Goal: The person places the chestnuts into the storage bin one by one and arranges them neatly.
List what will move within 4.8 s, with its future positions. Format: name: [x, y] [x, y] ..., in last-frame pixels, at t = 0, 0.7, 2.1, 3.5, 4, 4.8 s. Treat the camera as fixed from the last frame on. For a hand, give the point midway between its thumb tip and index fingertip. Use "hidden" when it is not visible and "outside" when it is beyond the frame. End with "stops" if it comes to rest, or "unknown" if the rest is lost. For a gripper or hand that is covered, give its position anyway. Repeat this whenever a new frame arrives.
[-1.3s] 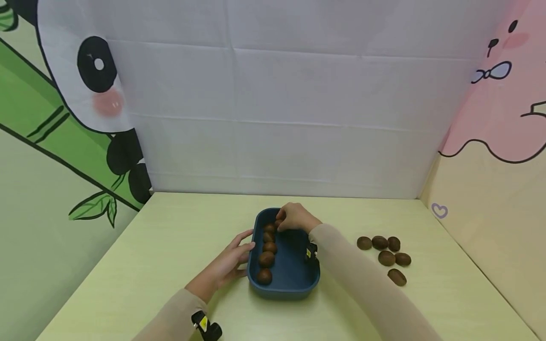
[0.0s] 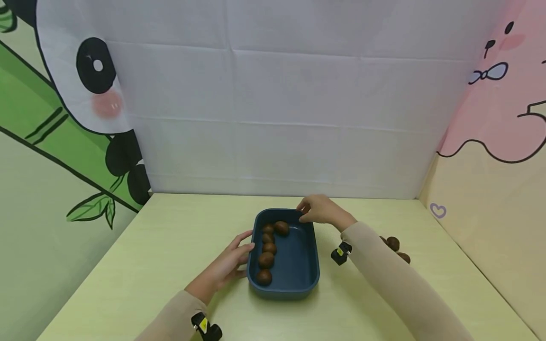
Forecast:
brown chestnut: [363, 244] [363, 244] [350, 232] [284, 239] stops
right hand: [291, 215] [342, 231] [338, 232] [273, 239] [272, 237] [281, 232]

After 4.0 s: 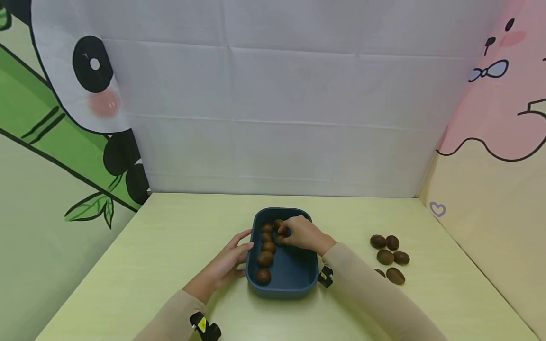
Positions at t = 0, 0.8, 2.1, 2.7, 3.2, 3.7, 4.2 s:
brown chestnut: [380, 273] hidden [376, 276] [375, 274] [354, 258] [322, 242] [290, 244]
right hand: [272, 237] [280, 232] [362, 274] [362, 275] [343, 257] [310, 243] [280, 246]

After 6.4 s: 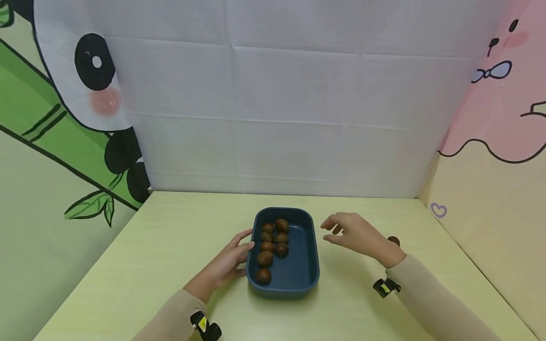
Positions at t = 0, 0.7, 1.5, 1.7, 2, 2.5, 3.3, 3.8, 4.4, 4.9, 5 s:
brown chestnut: [397, 277] [397, 277] [395, 276] [393, 276] [379, 269] [341, 251] [289, 257] [281, 264] stops
right hand: [315, 234] [376, 258] [384, 276] [381, 275] [368, 268] [331, 252] [280, 257] [273, 263] [271, 261] [283, 249] [287, 245]

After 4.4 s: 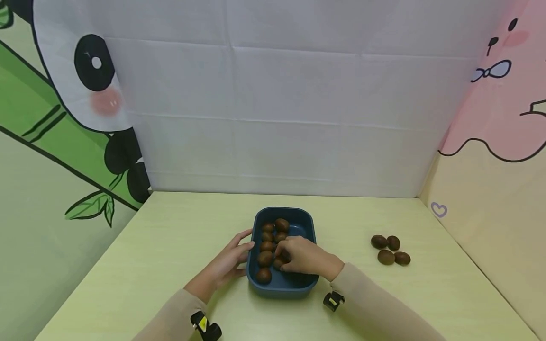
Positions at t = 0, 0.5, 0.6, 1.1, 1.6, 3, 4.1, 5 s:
brown chestnut: [386, 258] [386, 258] [386, 258] [386, 258] [386, 258] [377, 251] [304, 258] [281, 276]
right hand: [272, 261] [283, 249] [287, 245] [320, 238] [362, 248] [363, 251] [291, 259] [270, 277]

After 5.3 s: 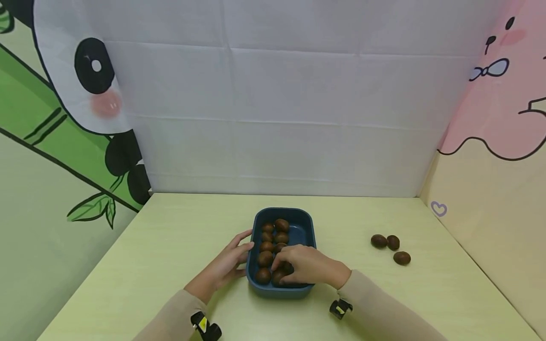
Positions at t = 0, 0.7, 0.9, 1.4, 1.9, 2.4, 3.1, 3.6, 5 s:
brown chestnut: [379, 241] [379, 241] [379, 241] [379, 241] [379, 241] [378, 240] [359, 232] [335, 229] [295, 273]
right hand: [270, 277] [279, 265] [287, 257] [325, 239] [357, 236] [361, 241] [344, 233] [321, 234] [285, 277]

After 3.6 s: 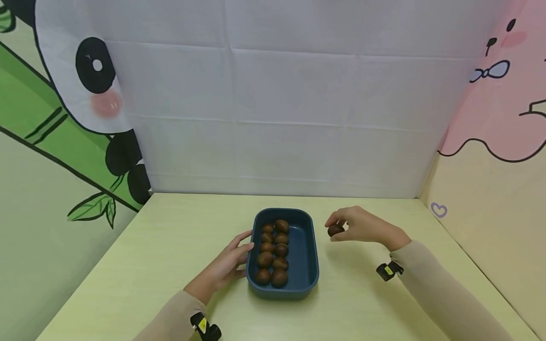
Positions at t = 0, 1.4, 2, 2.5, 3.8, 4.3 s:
brown chestnut: [335, 230] [295, 274] [295, 275] [297, 280] stops
right hand: [321, 235] [285, 278] [285, 276] [290, 258] [380, 236] [379, 239]

